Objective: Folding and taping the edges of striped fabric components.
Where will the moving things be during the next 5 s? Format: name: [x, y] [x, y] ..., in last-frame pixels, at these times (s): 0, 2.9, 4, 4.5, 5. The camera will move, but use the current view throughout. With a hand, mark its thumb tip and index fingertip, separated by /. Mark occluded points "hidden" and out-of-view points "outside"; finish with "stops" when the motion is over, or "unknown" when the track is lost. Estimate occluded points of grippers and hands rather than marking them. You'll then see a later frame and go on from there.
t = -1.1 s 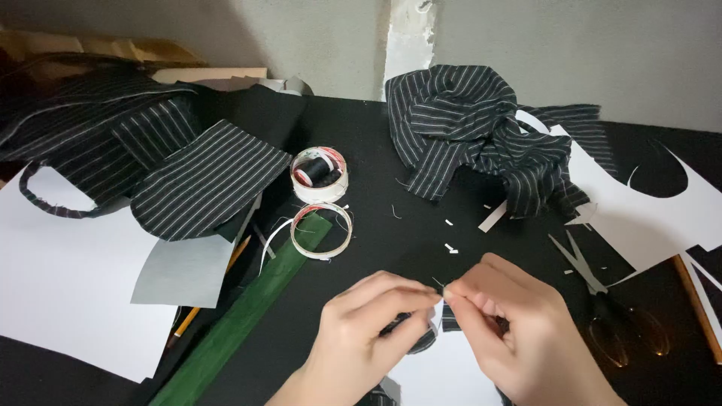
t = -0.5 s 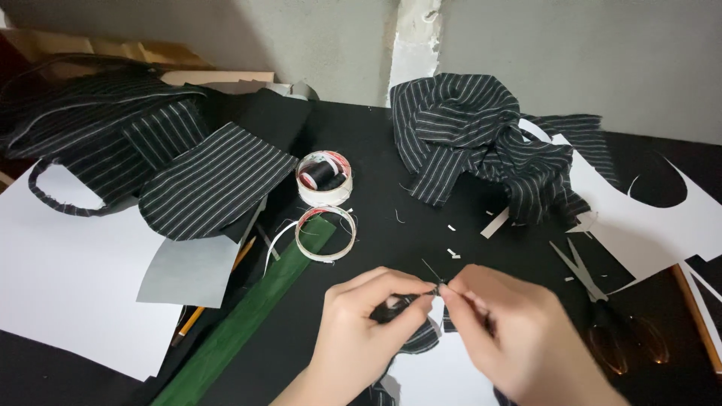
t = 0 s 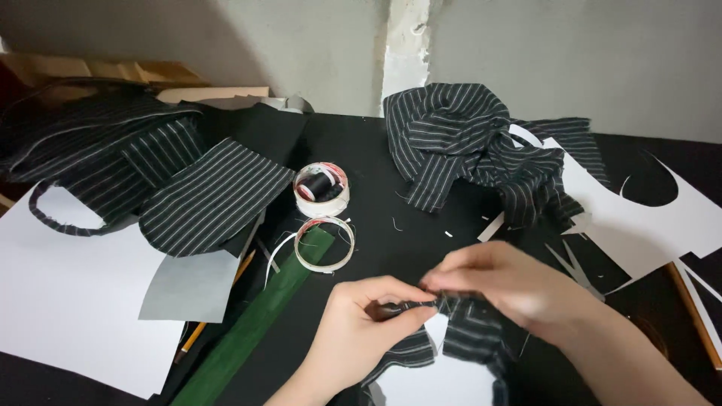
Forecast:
striped fabric piece with white paper backing: [434, 367] [349, 396] [401, 380] [413, 367] [411, 362]
left hand: [431, 312]/[433, 299] [360, 341]/[360, 321] [366, 347]/[418, 307] [424, 320]/[430, 304] [410, 294]/[403, 290]
right hand: [433, 277]/[429, 296] [613, 260]/[599, 257] [444, 323]/[456, 339] [439, 305]/[447, 325] [448, 295]/[437, 294]

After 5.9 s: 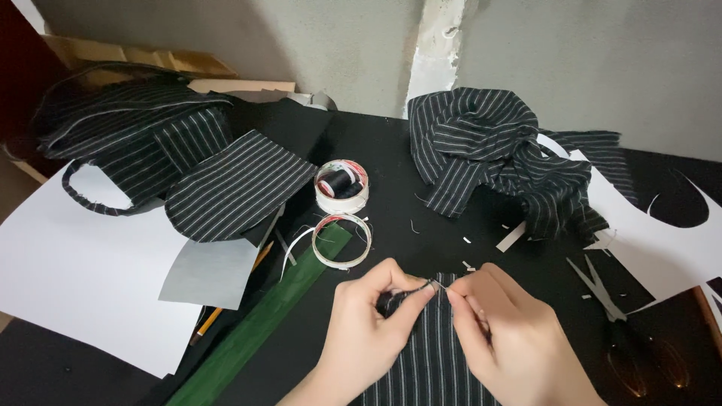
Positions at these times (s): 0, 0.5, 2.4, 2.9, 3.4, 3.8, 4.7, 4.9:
striped fabric piece with white paper backing: [429, 352] [430, 360] [427, 369] [394, 381] [345, 383] [379, 389] [380, 393] [388, 395]
left hand: [431, 288]/[420, 300] [432, 295]/[425, 306] [438, 310]/[427, 314] [421, 336]/[407, 329] [382, 352]/[373, 332] [412, 365]/[404, 348] [413, 382]/[405, 356] [418, 387]/[426, 333]

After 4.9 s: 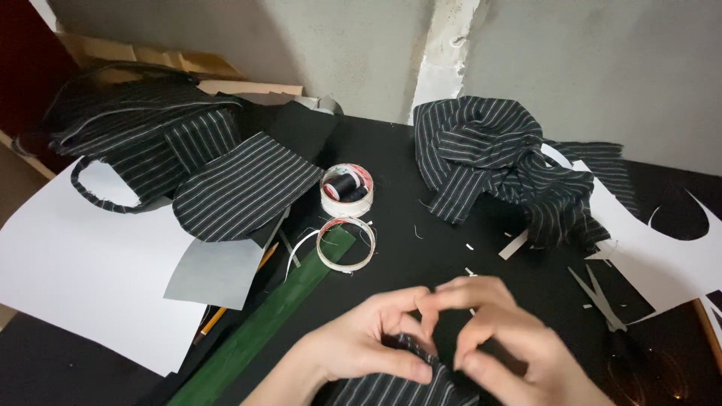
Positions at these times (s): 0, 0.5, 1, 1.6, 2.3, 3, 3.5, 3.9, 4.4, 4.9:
striped fabric piece with white paper backing: [400, 387] [458, 387] [447, 374] [446, 374] [445, 374] [444, 374] [441, 371] stops
sewing needle with black thread: hidden hidden [461, 317] [459, 316] [461, 314] [465, 310] [470, 309] [474, 308] [478, 307] [464, 300]
left hand: [430, 379]/[438, 328] [460, 375]/[470, 360] [442, 302]/[444, 315] [452, 318]/[450, 312] [453, 319]/[458, 305] [457, 323]/[455, 301] [454, 314]/[450, 315] [451, 308]/[445, 313] [452, 310]/[448, 312] [449, 305]/[443, 311]
right hand: [462, 352]/[461, 365] [470, 359]/[470, 376] [476, 313]/[482, 330] [478, 311]/[483, 332] [480, 311]/[484, 334] [478, 313]/[485, 340] [496, 300]/[486, 304] [511, 304]/[478, 307] [501, 311]/[475, 321] [490, 315]/[486, 327]

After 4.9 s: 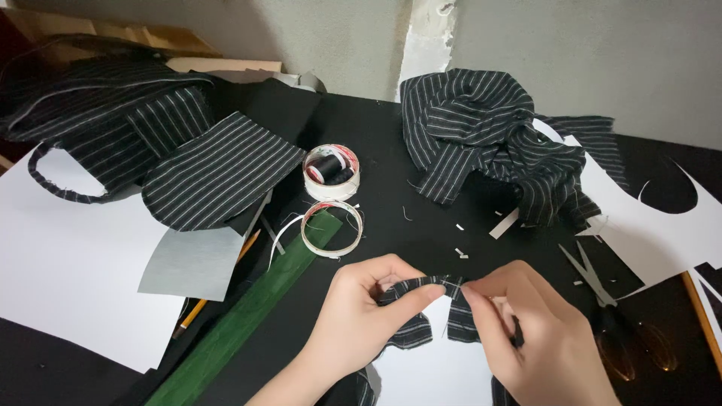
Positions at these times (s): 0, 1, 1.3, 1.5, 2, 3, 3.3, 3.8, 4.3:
striped fabric piece with white paper backing: [434, 354] [440, 361] [436, 363] [437, 365] [436, 361] [445, 359] [449, 364] [443, 364] [441, 367]
sewing needle with black thread: [452, 283] [455, 296] [452, 299] [450, 296] [444, 289] hidden hidden hidden hidden
left hand: [437, 289]/[430, 295] [444, 300]/[431, 308] [442, 305]/[432, 308] [442, 309]/[434, 308] [441, 303]/[431, 306] [451, 309]/[448, 307] [456, 319]/[452, 319] [450, 317]/[444, 317] [450, 327]/[445, 324]
right hand: [479, 297]/[475, 309] [475, 310]/[492, 337] [473, 312]/[474, 321] [470, 314]/[470, 320] [463, 311]/[467, 325] [445, 275]/[445, 300] [542, 190]/[547, 209] unknown

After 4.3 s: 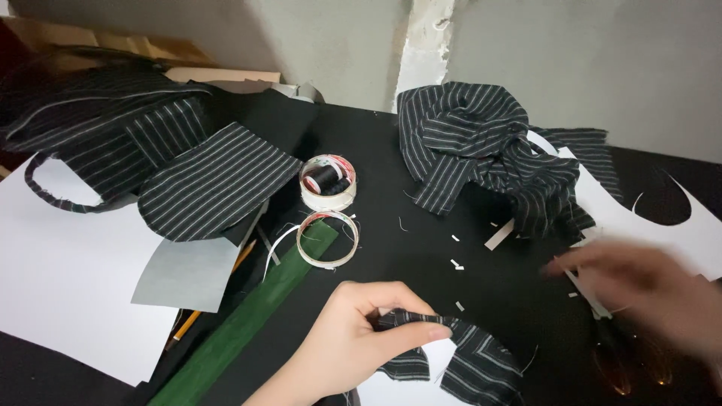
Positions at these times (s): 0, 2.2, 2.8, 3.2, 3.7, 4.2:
striped fabric piece with white paper backing: [435, 372] [393, 386] [402, 376] [419, 375] [440, 365] [448, 360]
left hand: [445, 332]/[439, 330] [421, 382]/[424, 365] [422, 394]/[426, 368] [435, 397]/[434, 370] [410, 378]/[470, 317] [453, 328]/[461, 293]
right hand: [590, 261]/[557, 259] [628, 235]/[621, 225] [450, 387]/[425, 393] [461, 392]/[434, 396] [473, 339]/[479, 361] [451, 308]/[461, 333]

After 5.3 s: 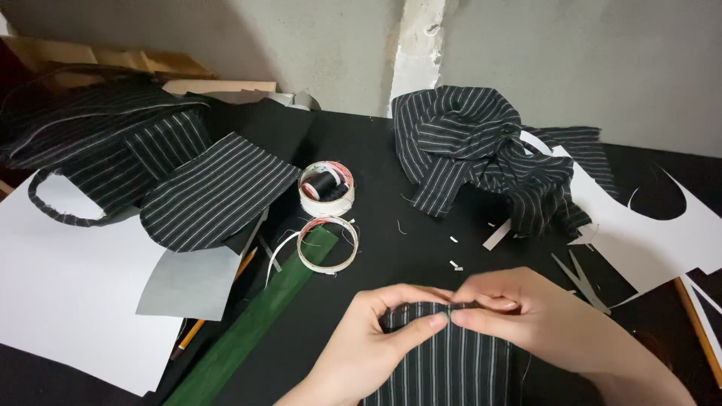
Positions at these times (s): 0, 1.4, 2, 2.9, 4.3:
striped fabric piece with white paper backing: [440, 363] [433, 357] [430, 358] [423, 358] [434, 361]
left hand: [445, 318]/[453, 305] [424, 294]/[427, 291] [423, 294]/[426, 291] [419, 296]/[421, 294] [422, 306]/[425, 301]
right hand: [452, 314]/[466, 331] [458, 298]/[449, 302] [454, 301]/[445, 302] [454, 309]/[443, 310] [445, 307]/[451, 326]

